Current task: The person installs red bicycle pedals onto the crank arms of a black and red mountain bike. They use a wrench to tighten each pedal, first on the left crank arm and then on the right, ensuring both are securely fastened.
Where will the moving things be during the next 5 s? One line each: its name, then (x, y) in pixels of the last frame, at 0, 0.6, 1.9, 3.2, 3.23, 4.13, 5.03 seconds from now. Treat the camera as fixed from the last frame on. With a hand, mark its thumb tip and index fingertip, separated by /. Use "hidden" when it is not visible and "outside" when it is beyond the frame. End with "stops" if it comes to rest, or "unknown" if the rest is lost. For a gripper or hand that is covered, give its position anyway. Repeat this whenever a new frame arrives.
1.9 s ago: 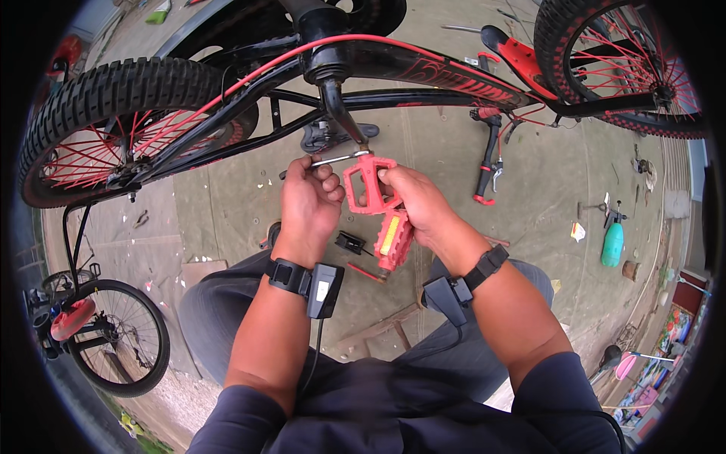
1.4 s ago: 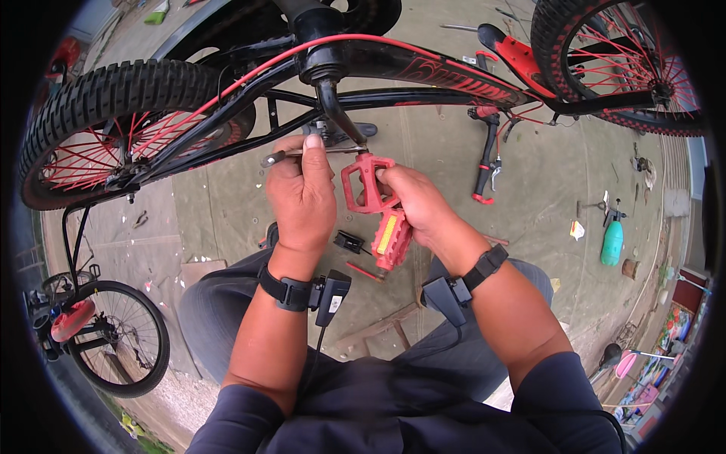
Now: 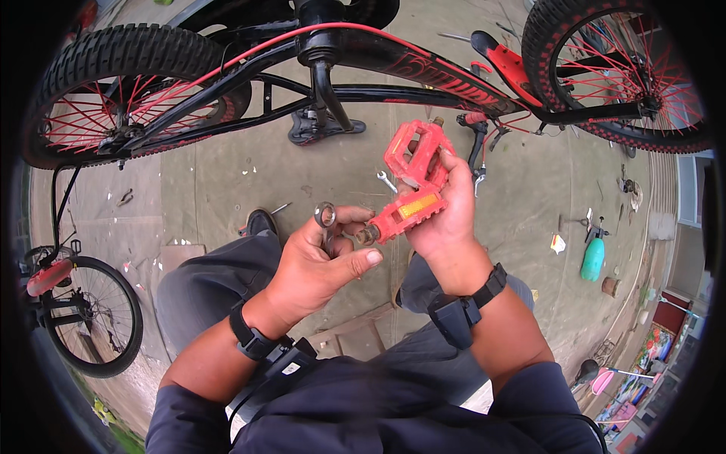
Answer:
silver combination wrench: (328, 233) (303, 226) (289, 220) (292, 220) (293, 220) stops
red bicycle pedal: (417, 153) (405, 157) (372, 182) (415, 177) stops
red bicycle pedal: (407, 212) (388, 215) (365, 239) (364, 226) stops
left hand: (373, 251)/(366, 212) (343, 218)/(346, 196) (326, 205)/(332, 193) (319, 197)/(332, 188) (320, 196)/(333, 187) (326, 196)/(330, 185) (325, 196)/(341, 182)
right hand: (448, 152)/(419, 140) (437, 158)/(406, 148) (381, 191)/(354, 172) (383, 208)/(409, 156) (384, 208)/(410, 156) (387, 209)/(414, 161) (387, 207)/(416, 159)

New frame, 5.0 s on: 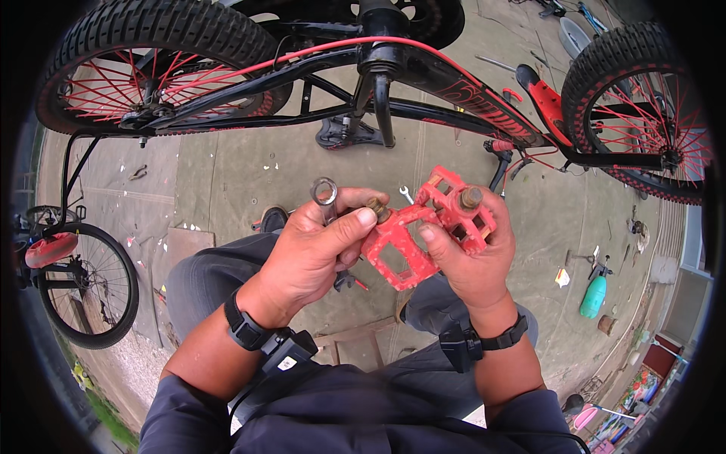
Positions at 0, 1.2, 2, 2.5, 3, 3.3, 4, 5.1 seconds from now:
red bicycle pedal: (456, 209) (438, 204) (398, 265) stops
red bicycle pedal: (402, 247) (402, 257) (420, 334) stops
left hand: (366, 213)/(380, 200) (364, 215)/(372, 212) (373, 220)/(385, 208) (373, 225)/(387, 216) (373, 223)/(384, 211) (373, 229)/(387, 217) (372, 232)/(383, 216) (372, 230)/(375, 220)
right hand: (422, 231)/(457, 188) (421, 223)/(425, 189) (410, 287)/(371, 251) (406, 287)/(369, 253) (404, 286)/(366, 254) stops

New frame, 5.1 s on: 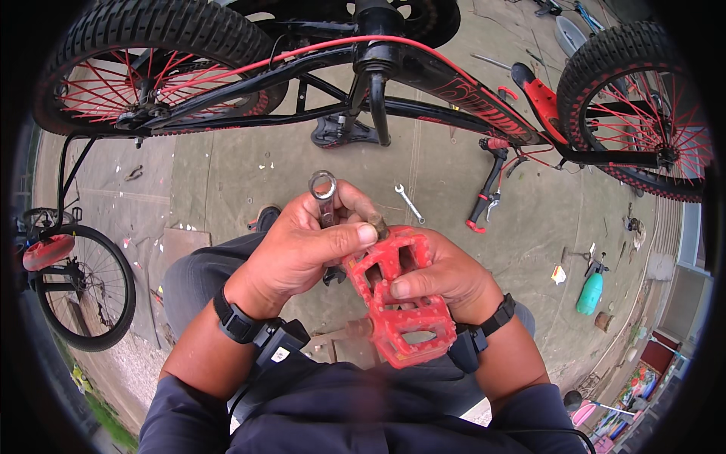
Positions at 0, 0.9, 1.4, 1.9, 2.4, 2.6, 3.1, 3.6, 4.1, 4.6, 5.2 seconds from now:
silver combination wrench: (329, 225) (348, 194) (353, 180) stops
red bicycle pedal: (389, 264) (431, 184) (422, 180) stops
red bicycle pedal: (412, 331) (387, 205) (384, 193) stops
left hand: (368, 228)/(371, 218) (372, 168)/(373, 175) (384, 160)/(381, 161) (384, 157)/(380, 154) (382, 156)/(380, 156) (376, 154)/(378, 157) stops
right hand: (397, 287)/(360, 257) (407, 197)/(424, 170) (400, 191)/(423, 168) stops

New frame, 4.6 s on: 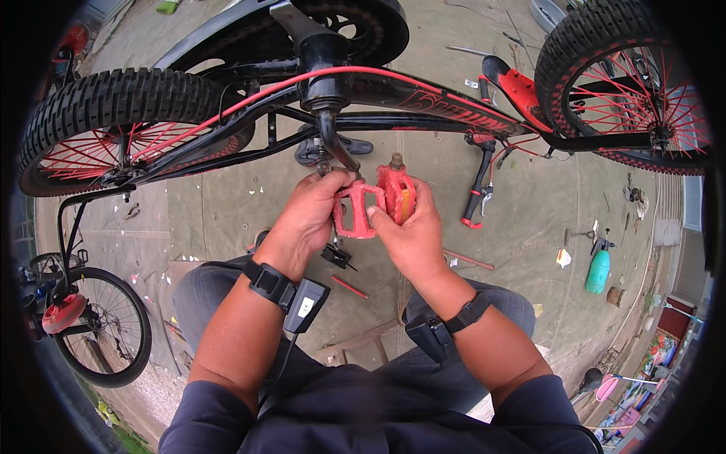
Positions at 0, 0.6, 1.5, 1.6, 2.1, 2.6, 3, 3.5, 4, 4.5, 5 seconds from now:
silver combination wrench: (329, 201) (329, 201) (273, 172) (280, 174) (313, 169) (304, 171) (287, 171) (330, 184) (296, 171) (305, 174) (298, 171)
left hand: (348, 171)/(355, 174) (347, 172)/(355, 176) (277, 165)/(280, 161) (286, 168)/(289, 160) (319, 164)/(321, 152) (291, 160)/(303, 159) (269, 157)/(282, 159) (339, 175)/(342, 171) (274, 156)/(288, 161) (289, 161)/(304, 164) (285, 155)/(294, 159)

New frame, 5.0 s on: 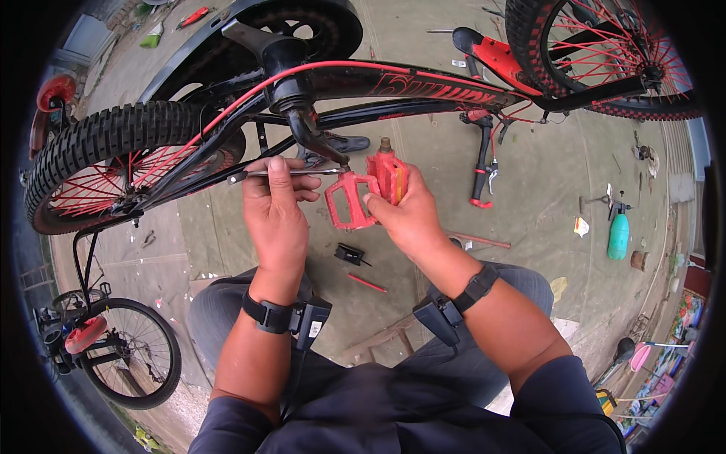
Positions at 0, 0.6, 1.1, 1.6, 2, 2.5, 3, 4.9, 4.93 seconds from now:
silver combination wrench: (287, 173) (291, 170) (301, 172) (287, 171) (331, 191) (286, 172) (298, 174) (286, 169) (289, 168)
left hand: (271, 160)/(283, 162) (283, 157)/(292, 159) (299, 162)/(307, 164) (273, 156)/(288, 161) (341, 172)/(332, 167) (263, 158)/(278, 163) (272, 160)/(288, 163) (270, 155)/(286, 160) (279, 155)/(292, 158)

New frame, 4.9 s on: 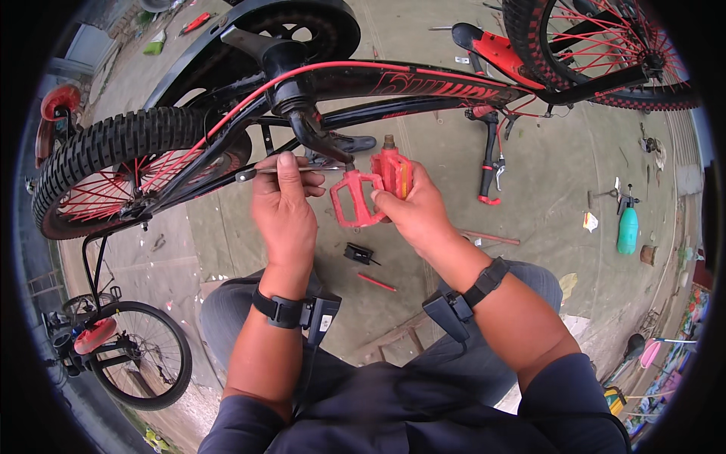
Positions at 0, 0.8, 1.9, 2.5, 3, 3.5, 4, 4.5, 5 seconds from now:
silver combination wrench: (293, 170) (283, 182) (332, 236) (288, 193) (292, 194) (315, 204) (322, 205) (332, 207) (332, 202)
red bicycle pedal: (391, 174) (392, 173) (430, 149) (410, 164) (392, 191) (396, 187) (392, 190) (396, 185) (402, 184)
red bicycle pedal: (357, 200) (358, 199) (343, 204) (343, 204) (335, 206) (340, 203) (346, 202) (354, 201) (361, 200)
left hand: (282, 157)/(296, 161) (263, 171)/(278, 172) (333, 232)/(339, 219) (299, 184)/(306, 183) (311, 179)/(316, 181) (323, 171)/(330, 172) (329, 167)/(335, 170) (341, 166)/(346, 168) (336, 164)/(344, 167)
right hand: (376, 191)/(386, 171) (376, 191)/(388, 167) (419, 151)/(424, 140) (398, 168)/(401, 157) (391, 190)/(396, 180) (393, 186)/(398, 180) (390, 187)/(395, 182) (395, 181)/(395, 174) (400, 180)/(399, 170)

